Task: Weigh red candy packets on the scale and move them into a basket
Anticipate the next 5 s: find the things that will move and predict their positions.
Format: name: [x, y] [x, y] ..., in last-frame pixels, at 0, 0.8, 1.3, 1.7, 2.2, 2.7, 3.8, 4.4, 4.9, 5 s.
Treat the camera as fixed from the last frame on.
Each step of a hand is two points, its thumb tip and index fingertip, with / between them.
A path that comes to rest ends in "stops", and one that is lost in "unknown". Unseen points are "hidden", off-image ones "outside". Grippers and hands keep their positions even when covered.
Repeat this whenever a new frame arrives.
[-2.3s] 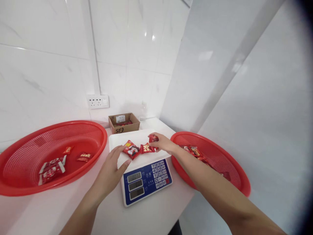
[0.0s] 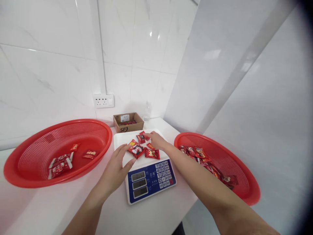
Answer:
red candy packet with cartoon face: [135, 149] [135, 149] [135, 149] [135, 149] [135, 149] [135, 149] [135, 149] [136, 146] [141, 145] [141, 145]
small red and white candy packet: [145, 136] [146, 135] [147, 137] [148, 137] [150, 140] [153, 141] stops
left hand: [133, 157]/[131, 146] [133, 158]/[132, 146] [134, 158]/[134, 147] [135, 159]/[134, 148] [135, 159]/[135, 148] [136, 160]/[136, 151] [165, 175]/[162, 158] [152, 164]/[147, 150] [157, 169]/[156, 155] [160, 185]/[162, 170]
right hand: [151, 143]/[143, 135] [155, 141]/[148, 136] [158, 140]/[152, 139] [155, 141]/[149, 138] [153, 145]/[146, 141] [161, 145]/[154, 138] [205, 179]/[196, 170] stops

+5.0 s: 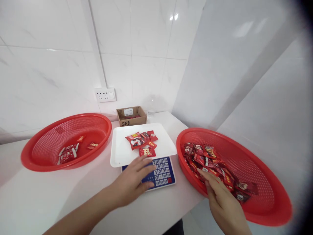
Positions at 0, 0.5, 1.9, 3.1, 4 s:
red candy packet with gold lettering: [147, 151] [147, 151] [149, 152] [162, 210] [158, 221]
left hand: [151, 183]/[155, 168] [128, 185]/[134, 179] [144, 158]/[147, 157] [162, 222]/[168, 194] [151, 224]/[158, 180]
right hand: [207, 183]/[197, 171] [206, 184]/[196, 171] [206, 185]/[196, 171] [166, 226]/[156, 187] [149, 221]/[138, 204]

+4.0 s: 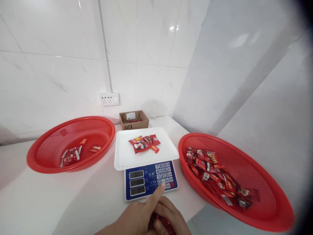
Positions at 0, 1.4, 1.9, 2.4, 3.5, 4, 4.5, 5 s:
red plastic basket: [72, 144] hidden hidden outside outside hidden hidden hidden
red plastic basket: hidden outside [9, 164] [66, 152] [69, 145] stops
red candy packet with cartoon face: [138, 144] [138, 144] [138, 144] [138, 144] [137, 142] [119, 129] [81, 144] [81, 144]

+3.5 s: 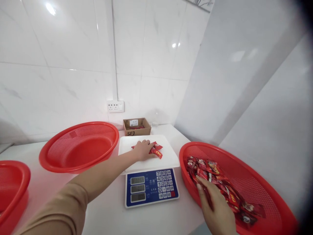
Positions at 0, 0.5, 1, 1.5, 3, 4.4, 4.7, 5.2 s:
red candy packet with cartoon face: [139, 148] [124, 134] [89, 147] stops
small orange-red candy: hidden hidden hidden hidden [157, 142] [152, 154] stops
red candy packet with white logo: hidden hidden hidden hidden hidden hidden [193, 148] [154, 142]
left hand: [158, 156]/[154, 147] [128, 133]/[127, 134] [149, 152]/[149, 139] [158, 154]/[157, 149] [126, 165]/[128, 153] [133, 165]/[133, 153] [134, 166]/[135, 155] [136, 171]/[139, 158]
right hand: [198, 186]/[196, 178] [198, 186]/[196, 178] [198, 186]/[195, 178] [197, 188]/[195, 178] [155, 147]/[152, 140] [212, 173]/[208, 166] [186, 154]/[186, 150] [149, 145]/[151, 141]

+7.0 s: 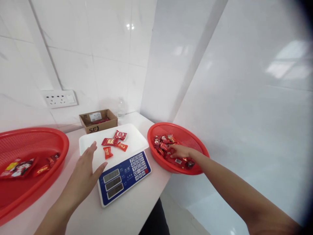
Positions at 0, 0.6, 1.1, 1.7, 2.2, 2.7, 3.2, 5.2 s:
red candy packet with dark lettering: hidden hidden hidden [164, 132] [116, 151] stops
left hand: [105, 161]/[95, 142] [106, 161]/[98, 143] [105, 162]/[98, 143] [104, 163]/[100, 145] [103, 165]/[102, 147] [104, 168]/[106, 152] [102, 166]/[102, 152] unknown
right hand: [171, 158]/[167, 151] [165, 154]/[163, 145] [163, 148]/[160, 142] [163, 133]/[160, 131] [125, 146]/[120, 139] [127, 146]/[123, 145] [162, 134]/[161, 130] [158, 162]/[155, 152]

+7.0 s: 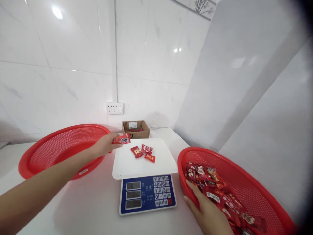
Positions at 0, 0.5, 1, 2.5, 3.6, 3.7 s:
red candy packet with yellow label: [137, 152] [137, 152] [136, 149] hidden [65, 171] [65, 171]
small orange-red candy: [116, 140] [89, 150] [53, 163] [53, 163] hidden hidden
red candy packet with dark lettering: [124, 139] [99, 148] [67, 159] stops
left hand: [126, 146]/[123, 144] [104, 142]/[102, 135] [156, 163]/[154, 149] [107, 152]/[107, 145] [121, 173]/[120, 168] [121, 173]/[121, 168]
right hand: [188, 196]/[187, 182] [187, 196]/[186, 182] [188, 195]/[186, 181] [193, 189]/[187, 177] [192, 195]/[183, 180] [188, 185]/[184, 177]

